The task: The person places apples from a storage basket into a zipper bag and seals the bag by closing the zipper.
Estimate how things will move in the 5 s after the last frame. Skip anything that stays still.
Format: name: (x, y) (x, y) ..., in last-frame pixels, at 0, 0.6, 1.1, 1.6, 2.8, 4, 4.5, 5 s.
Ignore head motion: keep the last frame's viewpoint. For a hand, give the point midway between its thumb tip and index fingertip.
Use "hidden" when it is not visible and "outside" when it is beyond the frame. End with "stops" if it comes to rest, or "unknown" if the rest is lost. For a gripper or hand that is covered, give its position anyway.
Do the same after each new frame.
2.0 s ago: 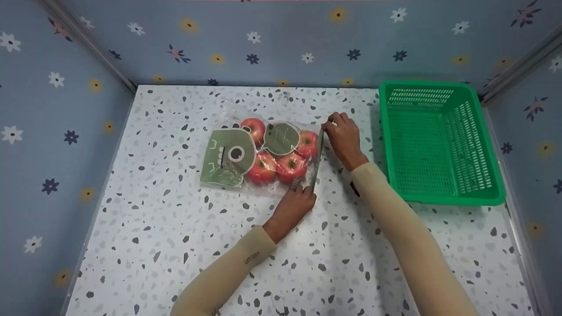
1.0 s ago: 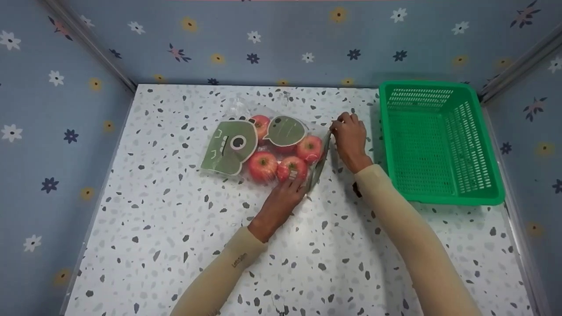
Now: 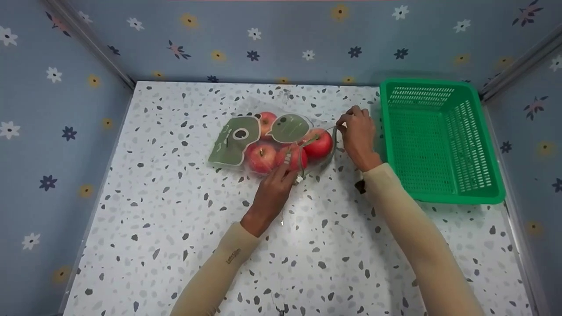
clear zipper bag with green dinosaur print, holding red apples: (274, 145) (280, 143) (285, 140) (291, 138) (305, 135) (313, 137) (314, 136) (320, 136)
left hand: (289, 168) (284, 166) (276, 157) (267, 151) (256, 135) (260, 136) (249, 124) (251, 114)
right hand: (332, 121) (338, 122) (344, 121) (350, 119) (371, 111) (382, 107) (388, 107) (396, 104)

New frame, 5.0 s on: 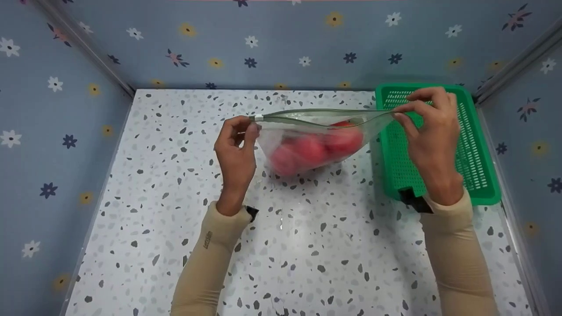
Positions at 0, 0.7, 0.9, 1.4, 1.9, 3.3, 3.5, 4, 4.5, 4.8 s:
clear zipper bag with green dinosaur print, holding red apples: (316, 140) (319, 139) (319, 138) (320, 137) (323, 136) (323, 137) (328, 137) (336, 139) (337, 146) (336, 147)
left hand: (248, 120) (248, 114) (248, 112) (249, 110) (253, 108) (261, 108) stops
right hand: (390, 108) (395, 101) (397, 99) (400, 96) (401, 92) (328, 108) (295, 107) (264, 102) (270, 101) (277, 102)

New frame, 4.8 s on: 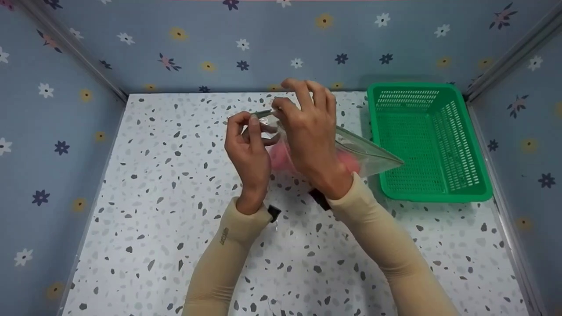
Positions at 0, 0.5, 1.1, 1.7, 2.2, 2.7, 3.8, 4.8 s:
clear zipper bag with green dinosaur print, holding red apples: (327, 147) (315, 143) (311, 142) (305, 141) (305, 141) (305, 140) (306, 147) (303, 181)
left hand: (250, 113) (248, 112) (244, 110) (239, 108) (235, 106) (233, 106) (234, 113) (250, 141)
right hand: (267, 104) (282, 99) (301, 99) (323, 98) (346, 97) (360, 97) (377, 114) (364, 169)

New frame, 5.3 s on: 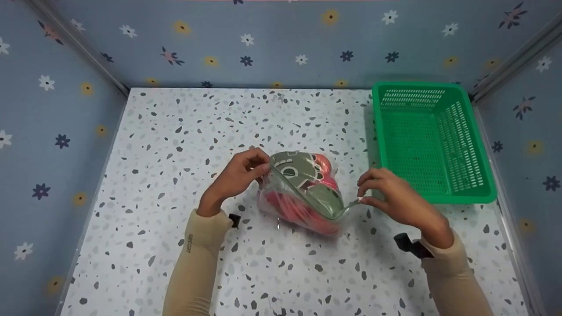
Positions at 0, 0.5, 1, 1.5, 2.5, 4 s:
clear zipper bag with green dinosaur print, holding red apples: (304, 191) (302, 198) (303, 203) (303, 216) (304, 220) (306, 178)
left hand: (264, 164) (272, 187) (275, 208) (267, 172) (259, 166) (264, 127)
right hand: (353, 198) (351, 213) (353, 226) (341, 204) (330, 164) (339, 127)

